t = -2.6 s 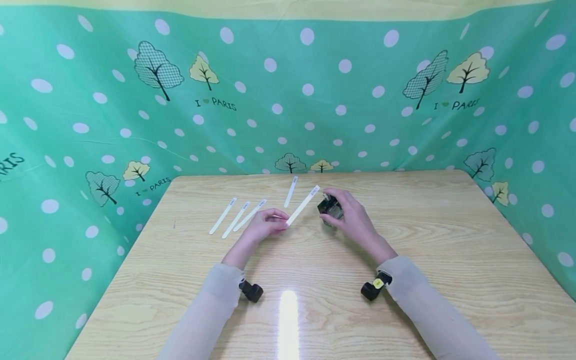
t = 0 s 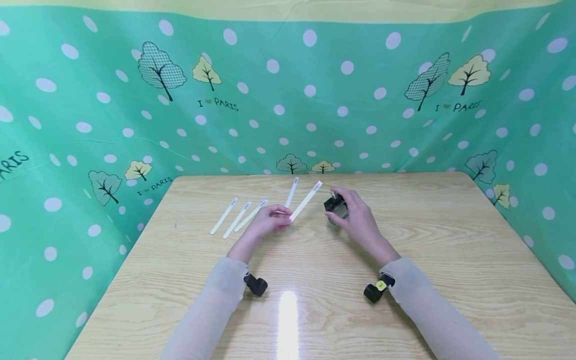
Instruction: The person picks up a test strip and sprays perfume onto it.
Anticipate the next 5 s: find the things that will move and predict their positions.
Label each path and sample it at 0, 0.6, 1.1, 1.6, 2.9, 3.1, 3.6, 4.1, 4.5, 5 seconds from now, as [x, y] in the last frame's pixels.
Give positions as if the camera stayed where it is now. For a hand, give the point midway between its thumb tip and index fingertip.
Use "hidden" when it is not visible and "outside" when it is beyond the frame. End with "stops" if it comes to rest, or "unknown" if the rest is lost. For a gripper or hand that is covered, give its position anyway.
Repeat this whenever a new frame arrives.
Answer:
white paper test strip: [305, 202] [308, 198] [309, 187] [309, 188] [308, 194] stops
left hand: [288, 219] [291, 214] [297, 204] [298, 202] [289, 200] [287, 198] [281, 194] [259, 194] [239, 196] [213, 199]

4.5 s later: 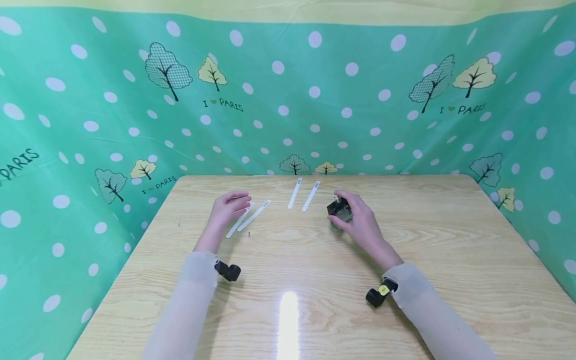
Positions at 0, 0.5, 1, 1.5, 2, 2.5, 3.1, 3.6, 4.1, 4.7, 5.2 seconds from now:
black glass perfume bottle: [339, 209] [338, 209] [337, 209] [333, 211] [336, 206] [345, 205] [350, 202] [356, 203] [357, 202] [353, 204] [351, 205]
white paper test strip: [226, 216] [226, 216] [226, 216] [225, 215] [228, 214] [233, 211] [237, 204] [235, 199] [239, 189] [248, 188] [257, 192]
left hand: [242, 195] [217, 198] [206, 217] [211, 227] [210, 227] [211, 226] [212, 223] [212, 220] [218, 212] [226, 211] [236, 215]
right hand: [330, 204] [329, 205] [327, 205] [323, 206] [327, 201] [337, 200] [342, 196] [348, 196] [350, 197] [345, 199] [343, 200]

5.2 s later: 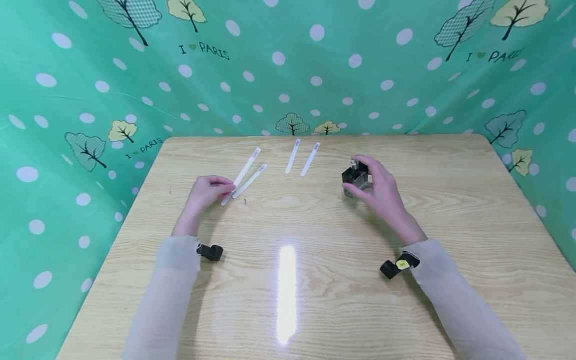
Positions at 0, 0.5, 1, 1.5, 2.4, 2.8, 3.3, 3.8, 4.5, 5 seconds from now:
black glass perfume bottle: [356, 177] [354, 177] [352, 176] [346, 177] [334, 181] [333, 180] [337, 179] [343, 182] [349, 186] [350, 188]
white paper test strip: [247, 167] [259, 172] [271, 173] [284, 177] [303, 177] [305, 178] [304, 176] [305, 174] [307, 168] [313, 163]
left hand: [228, 187] [239, 190] [250, 191] [261, 194] [277, 195] [280, 196] [280, 194] [280, 192] [284, 186] [293, 178]
right hand: [347, 171] [345, 172] [342, 171] [335, 172] [324, 175] [323, 176] [326, 175] [332, 177] [338, 181] [340, 183]

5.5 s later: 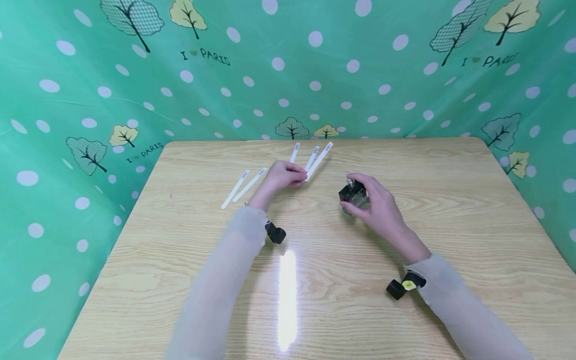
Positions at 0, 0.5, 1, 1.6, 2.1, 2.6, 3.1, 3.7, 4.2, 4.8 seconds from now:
left hand: [303, 175] [310, 175] [311, 174] [306, 171] [300, 177] [285, 180] [264, 179] [237, 180] [224, 187] [217, 196]

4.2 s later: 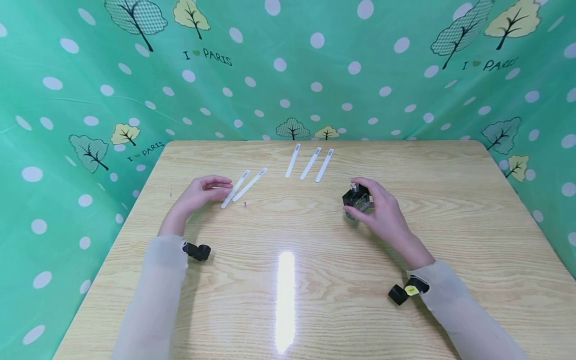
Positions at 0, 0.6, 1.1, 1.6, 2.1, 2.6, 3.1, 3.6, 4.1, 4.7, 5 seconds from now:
white paper test strip: [235, 189] [235, 189] [229, 188] [231, 186] [234, 187] [234, 185] [234, 183] [239, 176] [251, 175] [266, 180] [270, 182]
left hand: [225, 186] [218, 195] [219, 201] [218, 200] [219, 199] [219, 200] [219, 199] [224, 193] [232, 193] [245, 199] [249, 200]

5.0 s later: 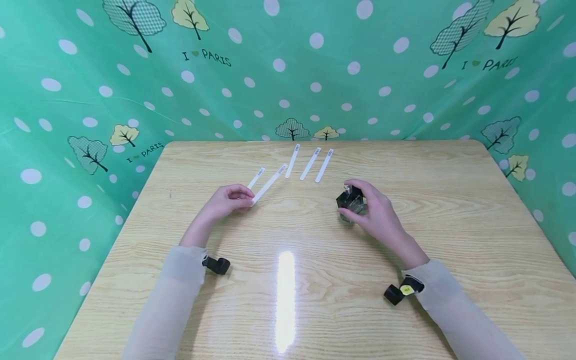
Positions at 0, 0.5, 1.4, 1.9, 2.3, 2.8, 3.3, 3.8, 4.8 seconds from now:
black glass perfume bottle: [350, 201] [347, 200] [338, 197] [332, 194] [330, 193] [329, 193] [329, 194] [335, 192] [355, 197]
white paper test strip: [269, 184] [278, 187] [291, 189] [297, 191] [302, 191] [304, 190] [305, 191] [305, 188] [320, 175]
left hand: [249, 201] [256, 204] [267, 206] [275, 207] [279, 209] [281, 209] [283, 208] [284, 206] [300, 194]
right hand: [340, 196] [337, 195] [327, 192] [321, 191] [319, 191] [319, 190] [319, 191] [326, 189] [346, 193]

